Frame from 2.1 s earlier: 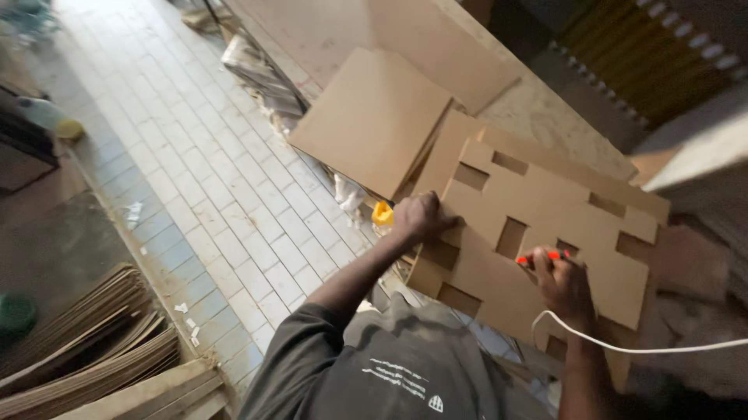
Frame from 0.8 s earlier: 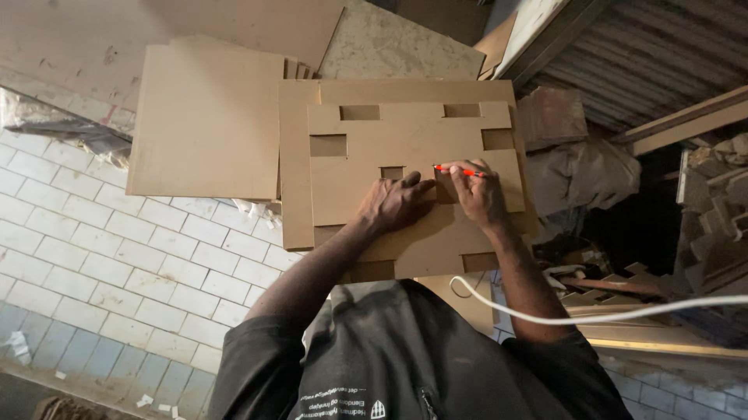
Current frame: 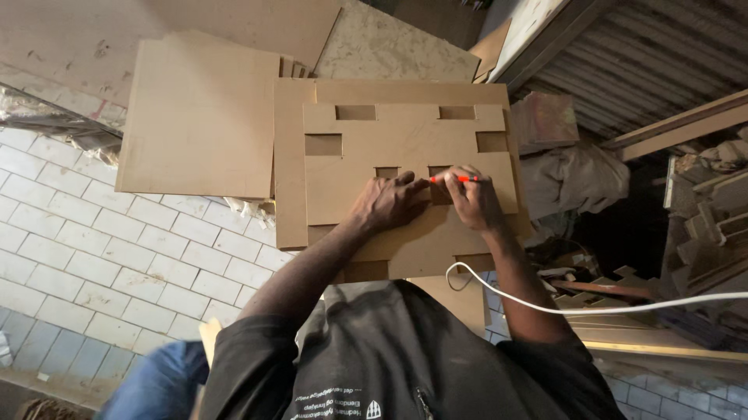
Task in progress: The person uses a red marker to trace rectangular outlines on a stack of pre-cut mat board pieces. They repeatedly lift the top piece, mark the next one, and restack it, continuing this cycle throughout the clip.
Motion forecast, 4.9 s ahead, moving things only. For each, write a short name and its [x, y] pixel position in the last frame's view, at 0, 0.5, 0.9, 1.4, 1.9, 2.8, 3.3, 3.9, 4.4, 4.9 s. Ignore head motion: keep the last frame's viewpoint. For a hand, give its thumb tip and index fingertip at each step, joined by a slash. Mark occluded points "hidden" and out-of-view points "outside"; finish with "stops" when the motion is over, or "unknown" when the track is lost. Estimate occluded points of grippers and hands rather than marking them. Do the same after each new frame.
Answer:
red marker pencil: [456, 178] [474, 166] [465, 110] [496, 92] [512, 123] [543, 147] [539, 216] [544, 227] [505, 266] [484, 270]
right hand: [447, 174]/[441, 179] [469, 159]/[465, 166] [454, 95]/[446, 95] [481, 71]/[479, 92] [502, 101]/[490, 114] [539, 137]/[536, 151] [531, 214]/[521, 217] [534, 224]/[533, 233] [499, 259]/[496, 261] [477, 268]/[478, 270]

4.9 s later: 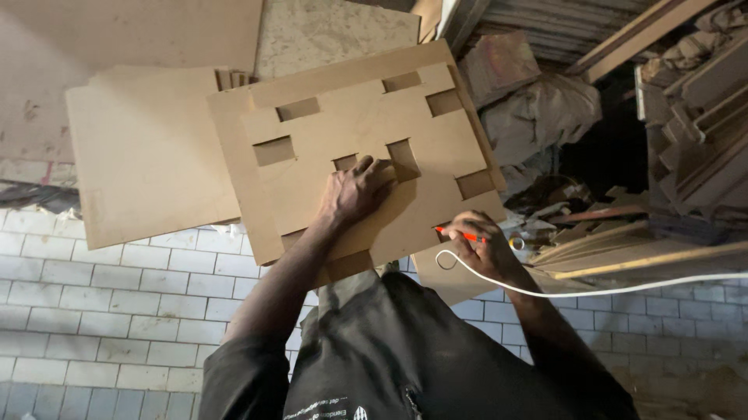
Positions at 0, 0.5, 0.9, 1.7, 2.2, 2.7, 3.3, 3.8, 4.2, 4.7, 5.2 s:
red marker pencil: [460, 234] [433, 203] [415, 214] [434, 183] [429, 184] [427, 188] [487, 133] [471, 120] [471, 119] [470, 126] [437, 168]
brown template board with rectangular cutouts: [372, 168] [372, 168] [376, 164] [394, 142] [395, 137] [392, 140] [391, 131] [374, 136] [371, 136] [371, 141] [326, 175]
plain brown mat board: hidden hidden [376, 162] [310, 195] [75, 155] [128, 166] stops
left hand: [390, 185]/[382, 164] [343, 171]/[335, 157] [267, 206]/[267, 203] [199, 245]/[223, 249] [43, 276]/[78, 262] [149, 237]/[164, 249] [254, 193]/[238, 192] [287, 190]/[280, 197] [284, 189]/[275, 195] [289, 188]/[273, 188] [228, 198]/[217, 215]
right hand: [453, 234]/[455, 235] [434, 222]/[425, 195] [423, 247]/[395, 193] [432, 225]/[413, 176] [420, 224]/[411, 173] [416, 231]/[405, 176] [455, 149]/[478, 140] [442, 146]/[468, 132] [442, 142]/[475, 137] [446, 145]/[471, 149] [416, 182]/[437, 181]

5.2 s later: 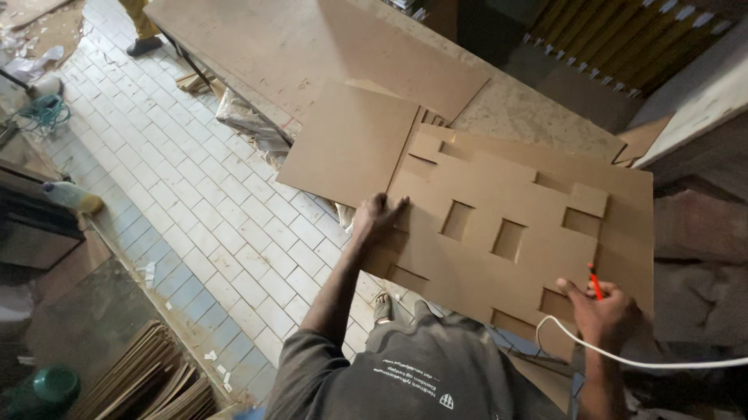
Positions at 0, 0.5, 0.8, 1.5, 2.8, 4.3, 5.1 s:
red marker pencil: [595, 283] [623, 281] [716, 312] [659, 297] [638, 271] [498, 166] [483, 163]
brown template board with rectangular cutouts: [483, 230] [508, 223] [557, 220] [552, 216] [519, 240] [525, 247] [525, 247]
plain brown mat board: [483, 228] [508, 219] [556, 215] [552, 210] [519, 237] hidden hidden
left hand: [408, 202]/[388, 210] [405, 198]/[383, 208] [425, 200]/[404, 199] [443, 201]/[412, 168] [446, 235]/[415, 225] [451, 236]/[421, 235] [452, 233]/[423, 231]
right hand: [565, 282]/[587, 295] [595, 268]/[613, 274] [677, 283]/[690, 297] [636, 266]/[663, 277] [597, 276]/[638, 295] [486, 158]/[482, 157] [469, 153]/[471, 162]

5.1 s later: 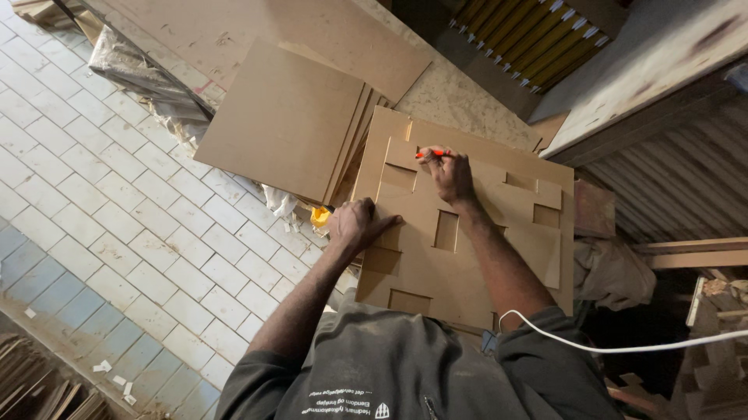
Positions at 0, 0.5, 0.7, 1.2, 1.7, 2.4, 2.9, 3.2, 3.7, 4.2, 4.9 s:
red marker pencil: [434, 154] [458, 139] [442, 143] [428, 164] [423, 166] [404, 256] [397, 262] [408, 237] [404, 305] [433, 300] [461, 224]
right hand: [422, 143]/[421, 152] [448, 129]/[451, 141] [432, 139]/[430, 144] [418, 164]/[418, 165] [413, 162]/[415, 171] [390, 257]/[387, 249] [385, 265]/[381, 264] [398, 245]/[404, 250] [396, 312]/[396, 305] [420, 302]/[421, 298] [459, 222]/[452, 221]

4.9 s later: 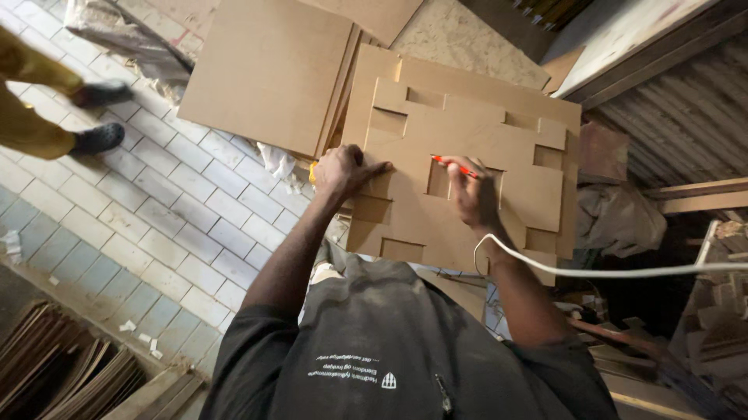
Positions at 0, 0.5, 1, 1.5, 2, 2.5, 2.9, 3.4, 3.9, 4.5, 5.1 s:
red marker pencil: [456, 167] [464, 189] [454, 191] [510, 177] [518, 204] [503, 200] [532, 154] [540, 120] [565, 103] [571, 155] [581, 216]
left hand: [390, 169]/[358, 168] [389, 170]/[357, 169] [387, 171]/[354, 169] [447, 191]/[438, 162] [460, 195]/[458, 182] [460, 195]/[459, 184] [460, 196]/[463, 177] [459, 196]/[460, 176] [461, 196]/[461, 187] [461, 196]/[468, 178] [460, 197]/[466, 178]
right hand: [454, 165]/[446, 165] [457, 180]/[458, 189] [450, 185]/[445, 194] [510, 171]/[499, 171] [509, 194]/[512, 199] [501, 192]/[493, 199] [530, 147]/[519, 151] [538, 98]/[524, 110] [560, 92]/[558, 100] [575, 142]/[562, 145] [584, 204]/[568, 214]

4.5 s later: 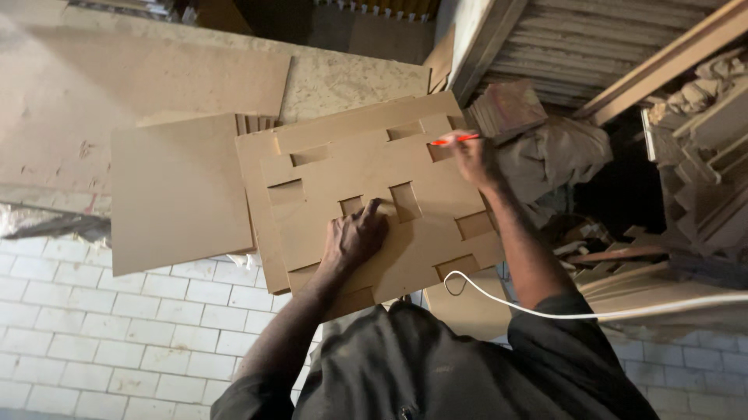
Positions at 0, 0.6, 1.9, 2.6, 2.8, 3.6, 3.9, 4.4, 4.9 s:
red marker pencil: [453, 140] [495, 184] [462, 276] [472, 285] [478, 258] [444, 242] [443, 236] [445, 240] [502, 184]
brown template board with rectangular cutouts: [378, 209] [378, 209] [378, 209] [378, 209] [378, 209] [387, 209] [390, 197] [401, 194] [407, 197]
plain brown mat board: hidden hidden hidden hidden hidden [380, 220] [346, 216] [94, 181] [171, 194]
left hand: [384, 221]/[381, 203] [384, 222]/[381, 204] [387, 222]/[383, 205] [381, 221]/[379, 209] [331, 214]/[330, 208] [278, 236]/[284, 249] [240, 241]/[257, 254] [74, 272]/[107, 263] [214, 239]/[219, 243]
right hand: [449, 129]/[443, 135] [490, 173]/[485, 186] [460, 275]/[460, 273] [461, 283]/[468, 289] [462, 262]/[466, 260] [436, 287]/[414, 223] [436, 283]/[416, 219] [437, 281]/[423, 226] [472, 200]/[494, 184]

